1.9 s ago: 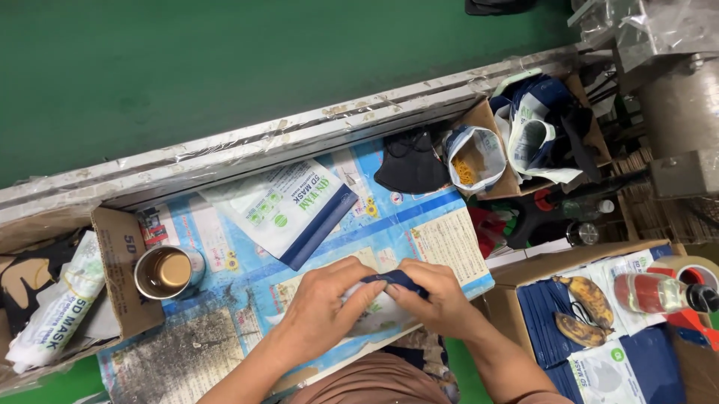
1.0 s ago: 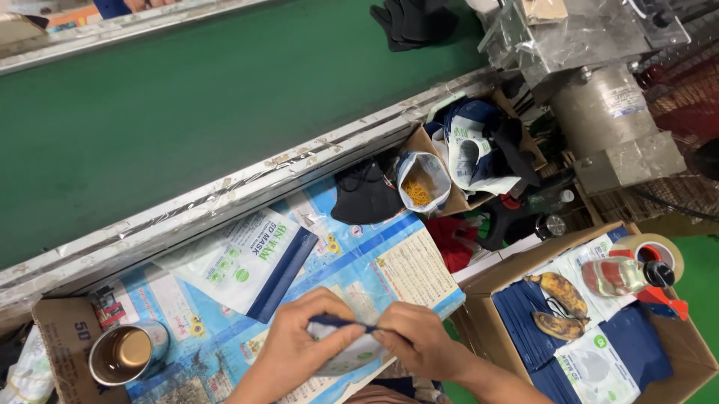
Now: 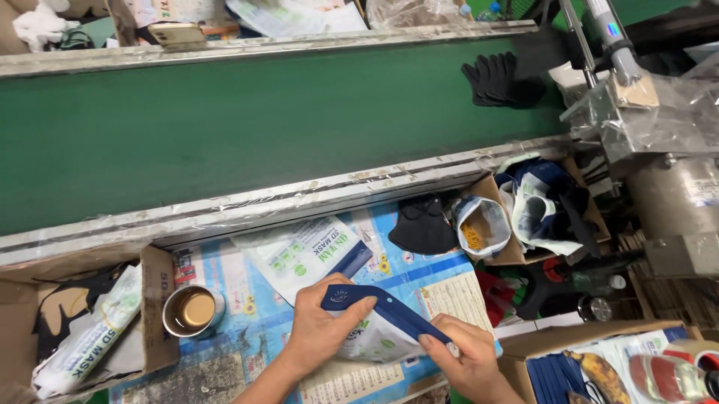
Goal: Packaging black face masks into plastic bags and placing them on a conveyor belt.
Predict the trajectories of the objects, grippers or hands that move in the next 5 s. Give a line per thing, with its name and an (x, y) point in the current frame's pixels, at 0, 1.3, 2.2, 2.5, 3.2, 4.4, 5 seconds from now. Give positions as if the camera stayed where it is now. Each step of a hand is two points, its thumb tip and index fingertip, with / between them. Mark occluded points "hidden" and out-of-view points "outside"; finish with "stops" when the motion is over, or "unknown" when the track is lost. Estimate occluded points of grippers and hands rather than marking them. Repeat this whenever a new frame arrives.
white and navy mask bag: (380, 328) (112, 192) stops
stack of black face masks: (500, 82) (500, 82) (335, 294) (329, 355) (338, 379) (388, 303) (396, 326)
white and navy mask bag: (309, 256) (309, 256) (309, 256) (309, 256) (309, 256) (296, 269) (315, 277)
left hand: (372, 304)/(364, 307) (361, 319)/(361, 316) (340, 316)/(330, 282) (347, 361)/(329, 332) (351, 363)/(350, 339) (324, 301)/(324, 295) (323, 299)/(318, 299)
right hand: (426, 336)/(429, 335) (357, 154)/(370, 107) (381, 303)/(378, 269) (361, 362)/(356, 314) (366, 369)/(363, 329) (371, 311)/(368, 299) (358, 318)/(353, 311)

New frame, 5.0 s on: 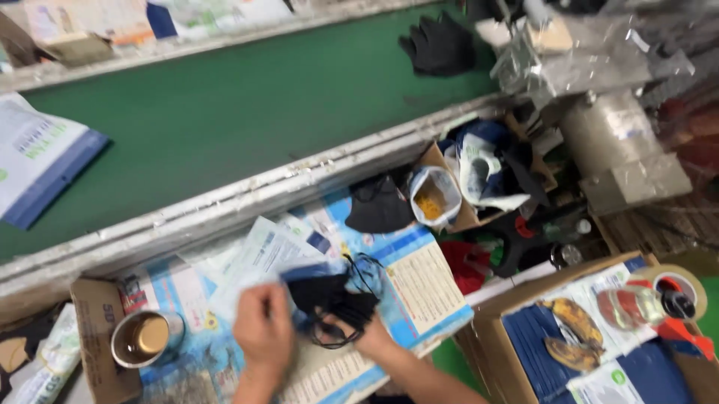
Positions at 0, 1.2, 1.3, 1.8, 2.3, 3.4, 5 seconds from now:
white and navy mask bag: (267, 267) (357, 362) (360, 358) (357, 354) (354, 340) (162, 164) outside
left hand: (280, 288)/(275, 289) (355, 344)/(353, 327) (350, 336)/(351, 327) (353, 336)/(354, 326) (347, 331)/(346, 324) (93, 253)/(96, 245) unknown
right hand: (323, 300)/(318, 294) (371, 338)/(363, 325) (375, 327)/(366, 315) (369, 344)/(370, 338) (375, 340)/(376, 337) (423, 211)/(422, 228) (343, 136)/(354, 109)

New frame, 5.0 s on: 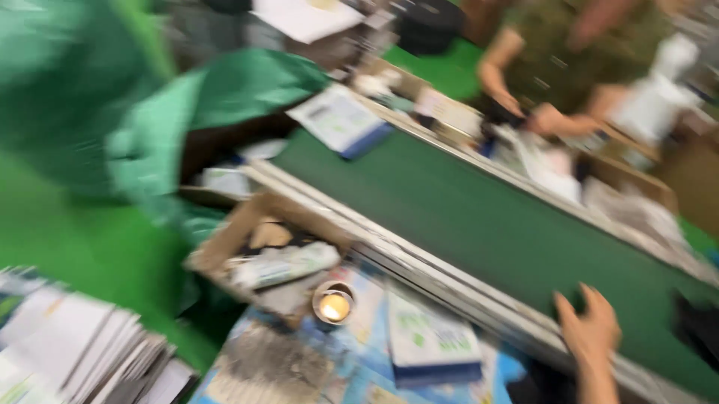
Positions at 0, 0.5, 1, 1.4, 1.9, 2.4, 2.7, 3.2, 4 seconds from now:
stack of black face masks: (699, 325) (699, 325) (699, 325) (699, 325) (549, 289) (428, 400) outside outside (494, 387)
white and navy mask bag: (433, 334) (433, 334) (433, 334) (433, 334) (433, 334) (433, 334) (433, 334) (433, 334) (419, 312)
right hand: (558, 297)/(582, 286) (549, 280)/(572, 269) (548, 277)/(572, 265) (575, 271)/(629, 249) (558, 316)/(560, 301) outside/(433, 394) outside outside/(436, 402) (466, 391)/(461, 378)

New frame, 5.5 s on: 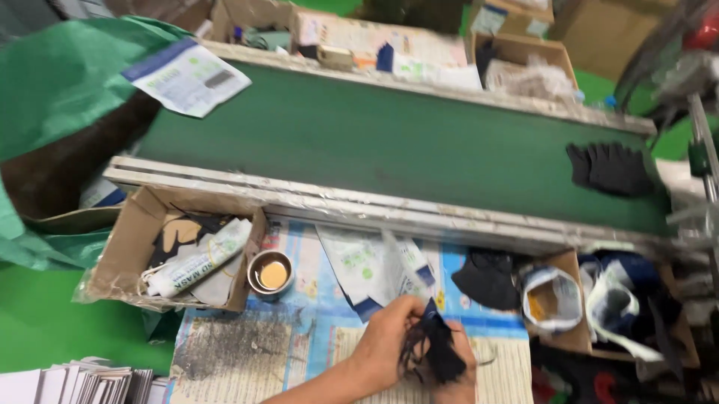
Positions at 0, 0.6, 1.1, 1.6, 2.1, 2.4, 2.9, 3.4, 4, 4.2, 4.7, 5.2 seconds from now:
white and navy mask bag: (402, 281) (442, 371) (442, 378) (441, 353) (449, 362) (439, 356) (360, 223) (249, 146) (296, 130) stops
left hand: (424, 338)/(424, 319) (452, 384)/(448, 331) (447, 371)/(448, 361) (430, 338)/(424, 334) (429, 356)/(423, 351) (425, 331)/(416, 328) (325, 225)/(322, 224) (258, 163)/(264, 155) (426, 376)/(430, 371) (419, 375)/(424, 371) (422, 381)/(426, 377) (424, 380)/(429, 376)
right hand: (416, 368)/(417, 355) (422, 394)/(419, 367) (450, 377)/(452, 378) (456, 379)/(458, 378) (453, 383)/(453, 380) (475, 393)/(473, 389) (513, 342)/(504, 340) (475, 310)/(470, 307) (450, 191)/(471, 169) (447, 187)/(473, 161) (453, 191)/(474, 170) (453, 192)/(473, 172)

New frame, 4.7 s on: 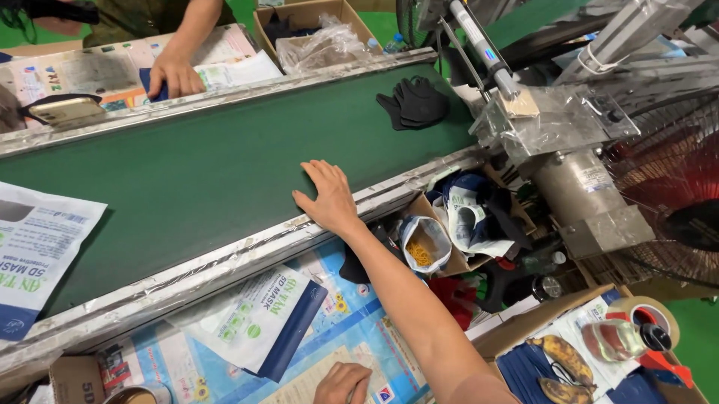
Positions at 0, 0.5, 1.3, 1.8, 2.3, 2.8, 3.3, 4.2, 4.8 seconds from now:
stack of black face masks: (413, 103) (413, 103) (413, 103) (345, 99) (303, 365) (320, 400) outside (350, 349) (350, 324)
left hand: (363, 380)/(365, 373) (364, 380)/(366, 373) (365, 374)/(365, 369) (364, 364)/(363, 360) (302, 383)/(291, 364) outside/(299, 396) outside/(314, 388) (300, 382)/(293, 355) (289, 351)/(288, 345)
right hand: (296, 194)/(305, 163) (296, 195)/(306, 165) (289, 198)/(291, 156) (348, 126)/(340, 104) (342, 373)/(323, 334) outside/(341, 383) (335, 403)/(322, 375) (349, 366)/(336, 348) (338, 341)/(335, 330)

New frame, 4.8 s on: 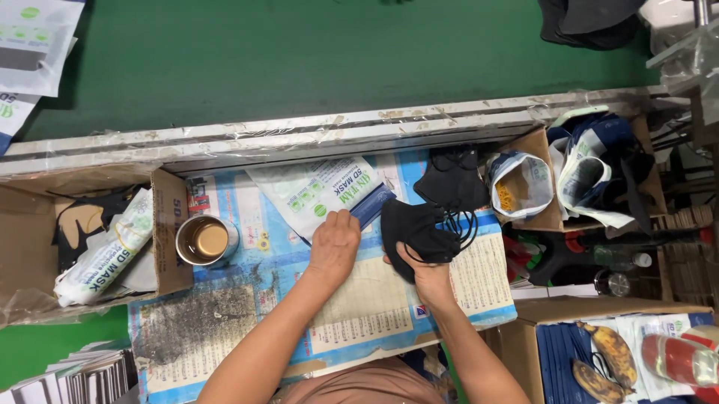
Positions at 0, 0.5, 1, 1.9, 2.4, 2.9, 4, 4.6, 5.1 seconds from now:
stack of black face masks: (418, 236) (399, 223) (413, 242) hidden hidden hidden hidden hidden hidden
white and navy mask bag: (328, 196) (332, 199) (342, 206) (372, 255) (412, 311) (411, 309) (408, 282) (137, 65) outside
left hand: (349, 235)/(351, 230) (354, 236)/(355, 231) (367, 256)/(367, 242) (417, 301)/(414, 283) (403, 289)/(399, 275) (410, 304)/(397, 300) (394, 266)/(388, 257) (186, 144)/(190, 142) (392, 283)/(391, 281)
right hand: (397, 246)/(397, 236) (382, 237)/(382, 225) (392, 257)/(391, 241) (405, 269)/(409, 266) (434, 290)/(430, 264) (413, 299)/(415, 290) (461, 283)/(459, 282) (456, 245)/(451, 248) (418, 90)/(433, 64)

